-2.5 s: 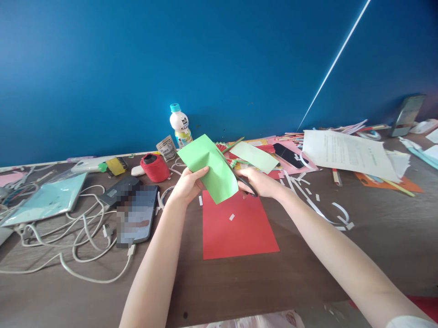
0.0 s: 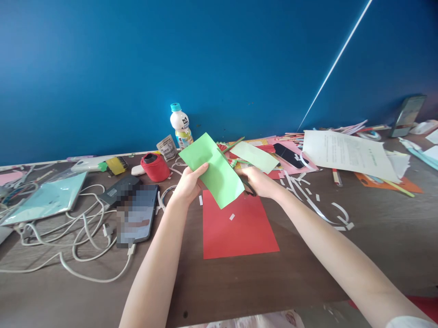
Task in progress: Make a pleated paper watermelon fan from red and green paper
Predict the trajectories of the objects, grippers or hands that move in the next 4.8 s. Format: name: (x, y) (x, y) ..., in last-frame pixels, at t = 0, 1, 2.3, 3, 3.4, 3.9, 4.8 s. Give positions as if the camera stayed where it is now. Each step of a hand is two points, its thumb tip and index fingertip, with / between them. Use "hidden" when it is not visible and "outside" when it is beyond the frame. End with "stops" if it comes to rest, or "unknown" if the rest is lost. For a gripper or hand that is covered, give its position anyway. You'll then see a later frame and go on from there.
bright green paper sheet: (214, 169) (214, 172) (221, 176) (222, 176) (223, 179) (224, 179) (228, 183)
left hand: (209, 165)/(211, 161) (210, 165)/(212, 160) (218, 168)/(220, 164) (219, 168)/(220, 164) (220, 170)/(222, 166) (221, 170)/(222, 166) (225, 173)/(227, 170)
right hand: (246, 186)/(239, 189) (240, 187)/(242, 190) (234, 181)/(238, 185) stops

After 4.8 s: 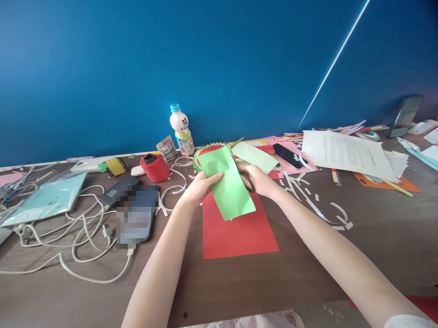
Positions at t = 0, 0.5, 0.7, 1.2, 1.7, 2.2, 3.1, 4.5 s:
bright green paper sheet: (227, 183) (228, 183) (228, 183) (227, 183) (186, 169) (194, 165) (190, 169) (190, 169)
black-handled scissors: (245, 179) (246, 179) (245, 179) (244, 179) (249, 189) (247, 196) (259, 184) (272, 178)
white tape roll: (172, 198) (172, 198) (172, 198) (172, 198) (172, 198) (172, 198) (172, 198) (182, 199)
thin green paper strip: hidden hidden hidden hidden hidden (231, 201) (236, 185) (231, 194)
left hand: (225, 173)/(226, 170) (226, 174)/(227, 170) (226, 174)/(227, 170) (225, 174)/(226, 170) (177, 168)/(176, 169) (180, 167)/(182, 168) (230, 193)/(236, 185) (188, 196)/(188, 192)
right hand: (234, 180)/(240, 184) (236, 180)/(236, 184) (234, 179)/(234, 184) (233, 179)/(237, 183) (236, 193)/(234, 195) (255, 208)/(236, 190) (265, 192)/(242, 183) unknown

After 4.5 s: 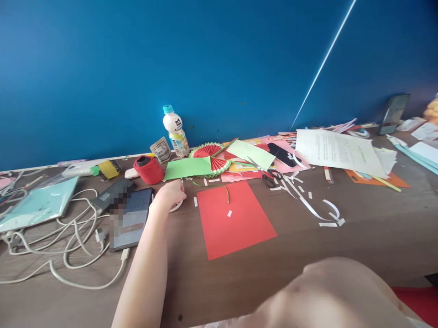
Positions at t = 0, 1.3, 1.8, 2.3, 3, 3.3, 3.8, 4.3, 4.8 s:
white tape roll: (174, 201) (209, 210) (197, 191) (197, 194) (207, 192) (204, 195) (208, 196) (216, 192) (211, 194)
left hand: (183, 198)/(183, 194) (214, 184)/(216, 174) (207, 185)/(213, 172) (212, 188)/(215, 170) (214, 190)/(216, 158) (212, 189)/(216, 158) (216, 186)/(221, 159) (218, 184)/(224, 161) (217, 181)/(222, 159)

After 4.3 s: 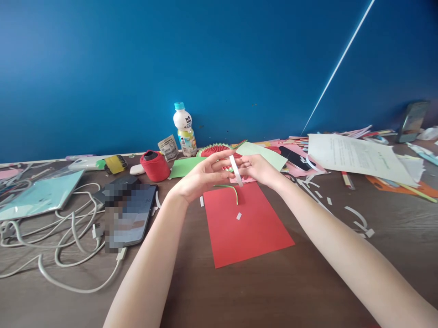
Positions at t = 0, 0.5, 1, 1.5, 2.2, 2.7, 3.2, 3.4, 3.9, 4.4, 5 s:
white tape roll: (235, 170) (230, 171) (222, 172) (228, 170) (224, 167) (220, 165) (221, 162) (221, 162) (220, 163) (216, 167) (226, 170)
left hand: (230, 175)/(237, 152) (230, 172)/(235, 150) (210, 160)/(214, 154) (227, 166)/(227, 157) (235, 169)/(235, 175) (233, 171)/(233, 176) (233, 171)/(235, 174) (232, 172)/(234, 175) (231, 173)/(235, 175) (235, 170)/(227, 169) (240, 168)/(235, 166)
right hand: (237, 174)/(235, 172) (231, 175)/(231, 176) (238, 180)/(228, 184) (234, 170)/(234, 174) (236, 163)/(225, 156) (233, 168)/(229, 167) (229, 165)/(231, 161) (229, 165)/(231, 162) (230, 166)/(237, 162) (232, 164)/(236, 164) (235, 160)/(238, 160)

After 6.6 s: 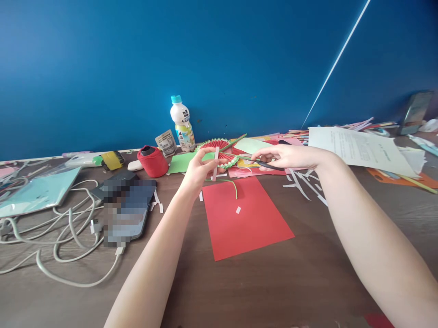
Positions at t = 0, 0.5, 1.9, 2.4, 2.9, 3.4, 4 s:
left hand: (223, 160)/(217, 152) (226, 161)/(220, 153) (226, 161)/(221, 154) (228, 161)/(223, 154) (231, 162)/(225, 154) stops
right hand: (265, 166)/(248, 161) (258, 167)/(245, 162) stops

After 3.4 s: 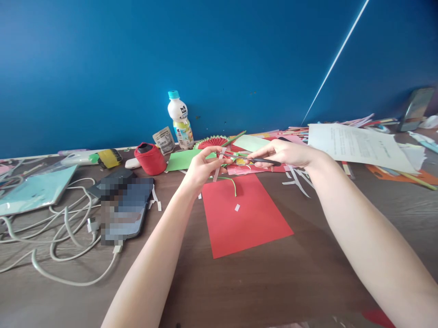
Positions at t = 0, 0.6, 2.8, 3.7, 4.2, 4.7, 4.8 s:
black-handled scissors: (257, 160) (255, 161) (275, 163) (280, 170) (284, 177) stops
white tape roll: (218, 165) (218, 167) (180, 188) (178, 183) stops
thin green paper strip: (233, 182) (233, 182) (233, 182) (235, 178) (238, 171) stops
left hand: (229, 159)/(224, 152) (229, 160)/(224, 153) (197, 184)/(187, 157) (221, 170)/(221, 170) (236, 174)/(236, 176) (235, 171)/(234, 174) (236, 170)/(234, 174)
right hand: (253, 164)/(245, 165) (255, 165)/(244, 165) (279, 168)/(272, 163) (238, 188)/(243, 186) (244, 177)/(240, 179) (241, 173)/(240, 174) (241, 173)/(239, 175)

